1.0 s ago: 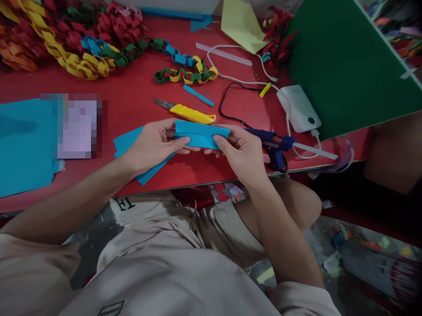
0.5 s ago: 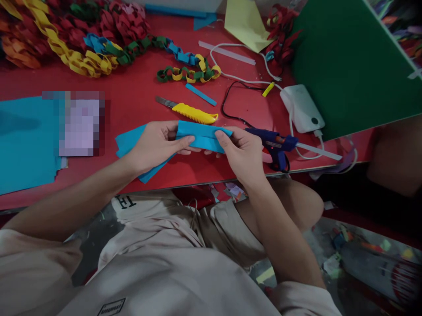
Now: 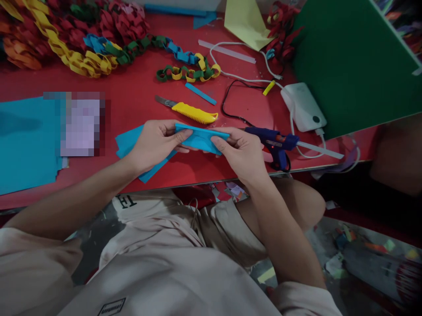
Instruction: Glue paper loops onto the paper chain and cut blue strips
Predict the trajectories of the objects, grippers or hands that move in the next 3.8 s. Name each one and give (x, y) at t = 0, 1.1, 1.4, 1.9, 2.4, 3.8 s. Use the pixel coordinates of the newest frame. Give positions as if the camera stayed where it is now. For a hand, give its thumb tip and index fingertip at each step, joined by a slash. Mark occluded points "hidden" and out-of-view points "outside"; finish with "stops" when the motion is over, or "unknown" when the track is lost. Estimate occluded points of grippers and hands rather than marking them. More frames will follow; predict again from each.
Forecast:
folded blue paper strip: (202, 140) (201, 141) (199, 136) (201, 137) (199, 139) (199, 148)
left hand: (199, 130)/(194, 135) (192, 125)/(191, 127) (195, 126)/(192, 121) (198, 134)/(194, 125) (200, 136)/(195, 138) (191, 139)/(196, 136)
right hand: (210, 139)/(208, 132) (221, 129)/(204, 135) (210, 136)/(208, 129) (214, 138)/(207, 133) (198, 135)/(199, 142) (210, 143)/(200, 137)

